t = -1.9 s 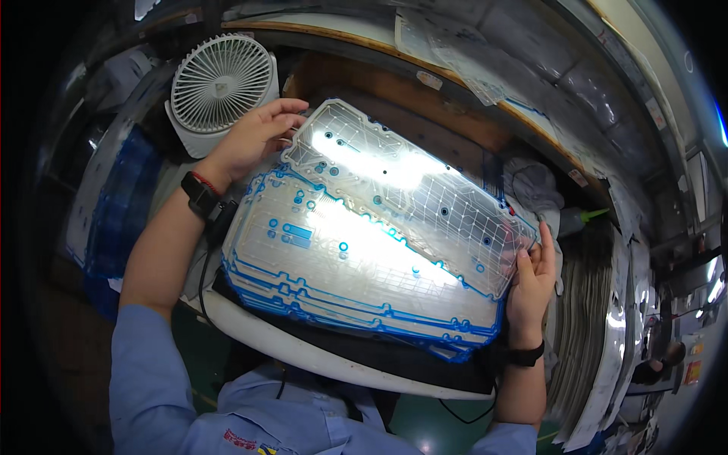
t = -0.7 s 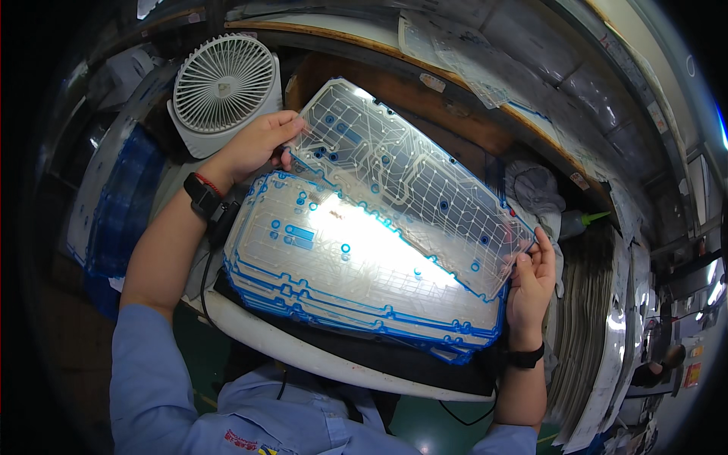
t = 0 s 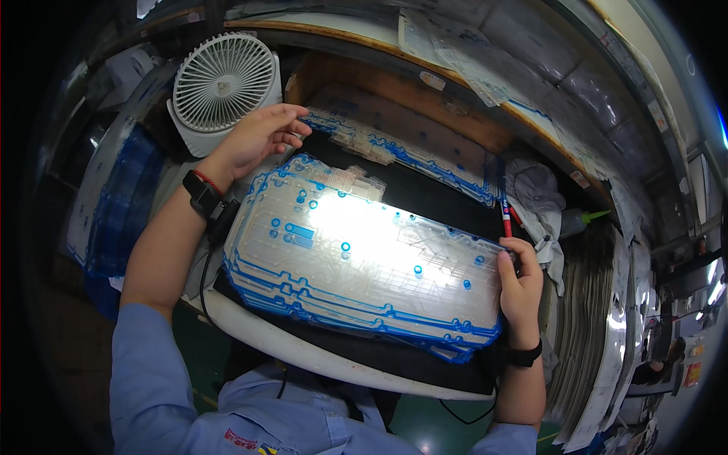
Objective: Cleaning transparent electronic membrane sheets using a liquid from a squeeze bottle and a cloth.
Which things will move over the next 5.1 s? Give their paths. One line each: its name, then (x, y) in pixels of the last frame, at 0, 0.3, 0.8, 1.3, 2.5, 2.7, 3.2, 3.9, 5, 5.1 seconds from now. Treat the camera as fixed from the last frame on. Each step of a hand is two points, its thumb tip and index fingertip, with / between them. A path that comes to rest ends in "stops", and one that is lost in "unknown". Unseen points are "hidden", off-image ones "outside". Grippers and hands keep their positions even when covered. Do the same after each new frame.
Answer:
transparent keyboard membrane sheet: (370, 250) (401, 205) (409, 192) (426, 164) (409, 139) (409, 139) (409, 139) (409, 139) hidden hidden
transparent keyboard membrane sheet: hidden (369, 258) (369, 258) (369, 258) (369, 258) (370, 256) (389, 233) (400, 213) (408, 195) (409, 194)
left hand: (289, 108)/(304, 114) (300, 128)/(309, 143) (303, 129)/(308, 137) (299, 121)/(310, 117) (287, 103)/(301, 107) (288, 109)/(302, 113) (305, 148)/(315, 145) (306, 145)/(313, 147) (292, 121)/(308, 112) (294, 119)/(310, 110)
right hand: (504, 254)/(504, 242) (527, 247)/(524, 238) (530, 247)/(523, 236) (535, 250)/(526, 244) (505, 254)/(508, 235) (497, 257)/(498, 243) (525, 249)/(520, 242) (533, 247)/(529, 238) (526, 252)/(539, 228) (526, 253)/(538, 228)

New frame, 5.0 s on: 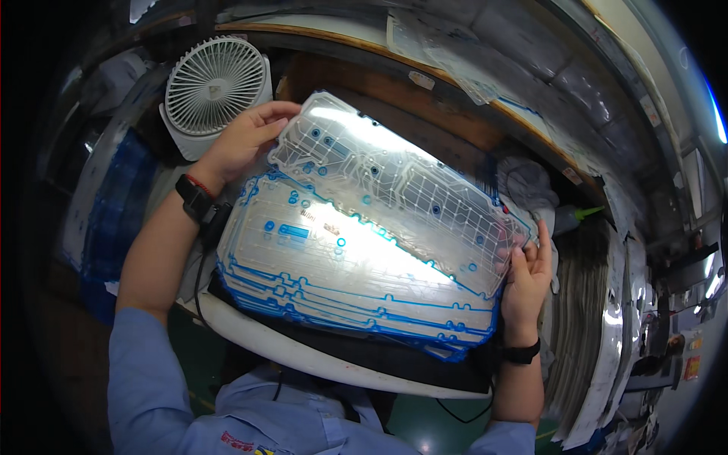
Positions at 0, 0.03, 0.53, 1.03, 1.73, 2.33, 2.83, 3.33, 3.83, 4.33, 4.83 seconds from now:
transparent keyboard membrane sheet: (400, 193) (401, 193) (399, 182) (400, 179) (393, 155) (394, 139) hidden hidden hidden hidden hidden
transparent keyboard membrane sheet: (365, 247) (365, 247) (365, 247) (365, 247) (365, 247) (375, 239) (398, 196) (399, 180) (401, 196) (401, 192) (395, 159)
left hand: (283, 121)/(299, 113) (285, 119)/(301, 110) (288, 118)/(296, 135) (286, 117)/(294, 134) (277, 105)/(288, 119) (283, 115)/(294, 111) (295, 138)/(303, 145) (289, 124)/(301, 130) (282, 120)/(293, 118) (292, 126)/(304, 133) (279, 108)/(295, 122)
right hand: (520, 249)/(532, 224) (519, 250)/(532, 224) (516, 249)/(527, 223) (512, 251)/(527, 224) (518, 249)/(529, 224) (516, 247)/(510, 243) (530, 243)/(522, 235) (524, 245)/(517, 241) (543, 249)/(529, 243) (516, 250)/(532, 223) (522, 248)/(529, 225)

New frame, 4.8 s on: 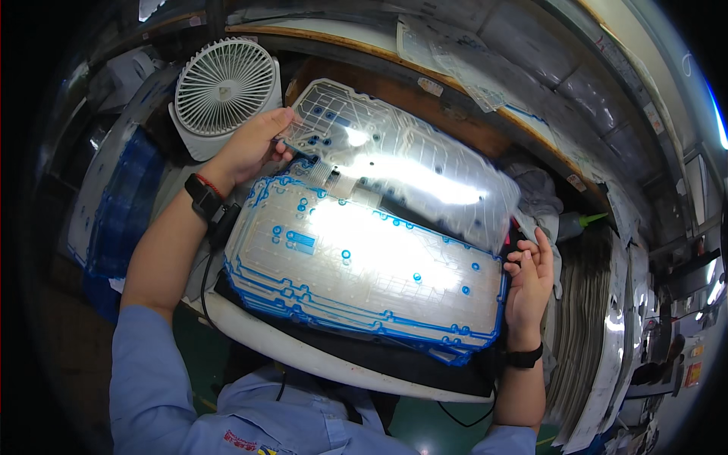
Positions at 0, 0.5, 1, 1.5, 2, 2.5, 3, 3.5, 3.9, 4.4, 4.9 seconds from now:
transparent keyboard membrane sheet: (404, 165) (404, 140) (404, 140) (404, 140) (404, 140) hidden hidden hidden hidden hidden hidden
transparent keyboard membrane sheet: (370, 257) (370, 254) (387, 231) (386, 225) (398, 219) (414, 187) (409, 201) (414, 197) (407, 144) (407, 144) hidden
transparent keyboard membrane sheet: hidden hidden hidden hidden (377, 259) (377, 259) (377, 259) (377, 259) (377, 259) (395, 227) (406, 192)
left hand: (289, 112)/(304, 126) (293, 116)/(310, 125) (307, 151)/(318, 147) (305, 139)/(312, 142) (308, 149)/(312, 155) (299, 127)/(309, 129) (295, 122)/(309, 121) (306, 134)/(310, 149) (291, 108)/(305, 115) (302, 129)/(317, 142) (302, 133)/(312, 136)
right hand: (525, 254)/(533, 231) (499, 260)/(498, 252) (517, 253)/(515, 242) (513, 253)/(512, 242) (526, 251)/(524, 241) (532, 252)/(522, 249) (523, 254)/(536, 230) (523, 256)/(535, 233) (515, 252)/(517, 235) (533, 250)/(529, 243) (530, 249)/(520, 247)

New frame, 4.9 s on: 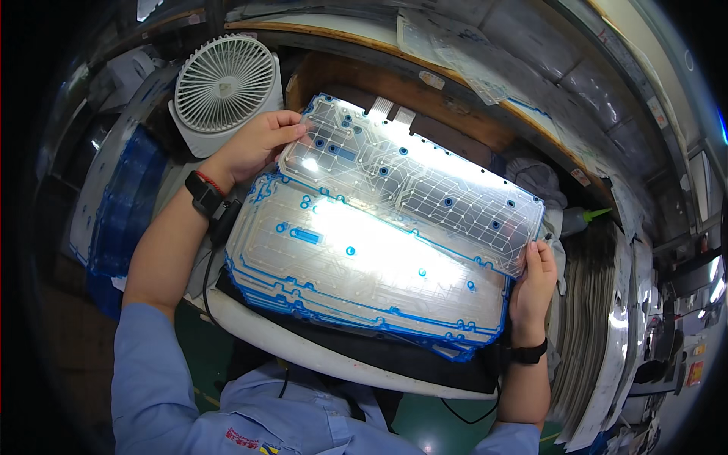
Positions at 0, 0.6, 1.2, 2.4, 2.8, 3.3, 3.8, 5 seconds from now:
transparent keyboard membrane sheet: (407, 185) (419, 176) (412, 195) (408, 136) (408, 136) (408, 136) hidden hidden
transparent keyboard membrane sheet: (373, 254) (373, 254) (373, 254) (394, 222) (408, 186) (407, 191) (410, 200) (403, 137)
left hand: (302, 128)/(312, 131) (288, 121)/(303, 113) (299, 117)/(313, 117) (299, 123)/(313, 138) (303, 128)/(312, 134) (298, 117)/(312, 116) (304, 129)/(317, 135) (303, 136)/(318, 134)
right hand: (534, 243)/(524, 241) (562, 251)/(532, 242) (523, 251)/(537, 225) (530, 246)/(526, 239) (535, 244)/(525, 238) (544, 248)/(536, 242) (527, 251)/(537, 228) (510, 253)/(507, 245)

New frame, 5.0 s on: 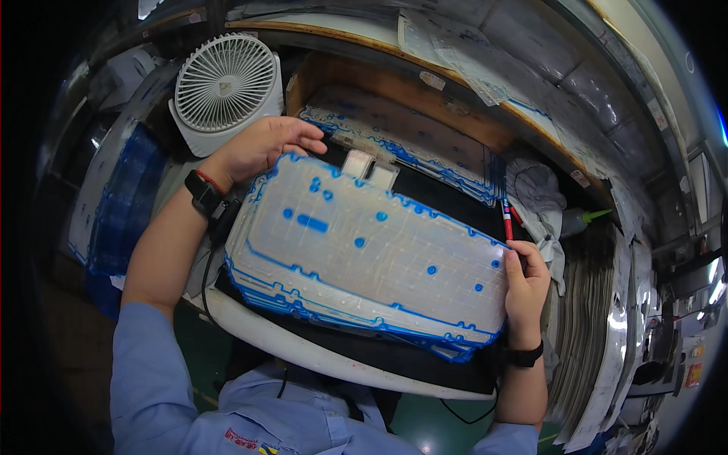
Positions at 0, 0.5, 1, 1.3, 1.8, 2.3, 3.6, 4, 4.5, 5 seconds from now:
transparent keyboard membrane sheet: (380, 248) (387, 233) (401, 207) (414, 176) (410, 190) (413, 186) (405, 136) (405, 136) (405, 136) hidden
transparent keyboard membrane sheet: hidden hidden (373, 254) (373, 254) (373, 254) (373, 254) (376, 252) (393, 223) (393, 220) (403, 201)
left hand: (304, 135)/(319, 134) (309, 142)/(318, 145) (306, 135)/(312, 139) (299, 120)/(309, 122) (298, 118)/(310, 118) (300, 120)/(308, 138) (297, 115)/(312, 120) (308, 145)/(315, 146) (308, 132)/(318, 141) (307, 134)/(314, 142)
right hand: (510, 254)/(507, 246) (514, 249)/(510, 240) (531, 245)/(526, 236) (533, 246)/(526, 241) (529, 249)/(538, 229) (529, 251)/(539, 229) (513, 249)/(510, 242) (529, 246)/(525, 238) (531, 245)/(527, 237) (538, 245)/(532, 235)

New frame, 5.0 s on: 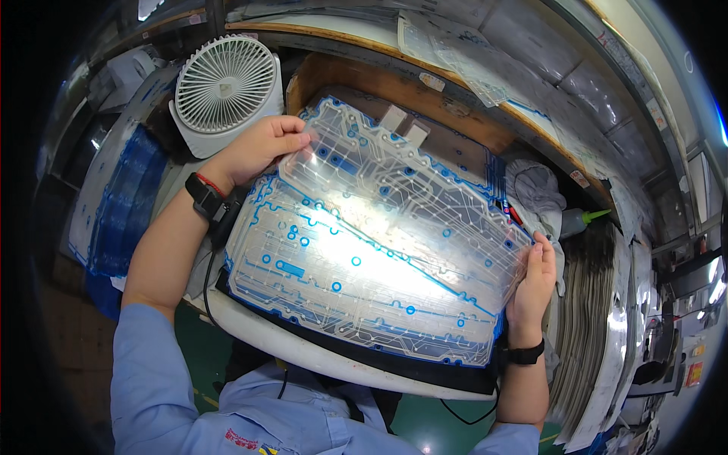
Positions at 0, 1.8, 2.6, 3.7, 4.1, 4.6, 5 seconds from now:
transparent keyboard membrane sheet: (404, 202) (404, 142) (404, 142) hidden hidden hidden hidden
transparent keyboard membrane sheet: (362, 287) (362, 285) (377, 278) (408, 188) (416, 182) (411, 197) (412, 187)
left hand: (308, 136)/(315, 143) (290, 106)/(303, 106) (298, 116)/(312, 125) (303, 125)/(311, 130) (292, 122)/(302, 115) (301, 117)/(316, 120) (299, 119)/(309, 135)
right hand: (538, 245)/(532, 236) (476, 283)/(489, 258) (509, 253)/(513, 249) (531, 246)/(521, 246) (566, 255)/(529, 245) (518, 254)/(536, 226) (518, 255)/(535, 226)

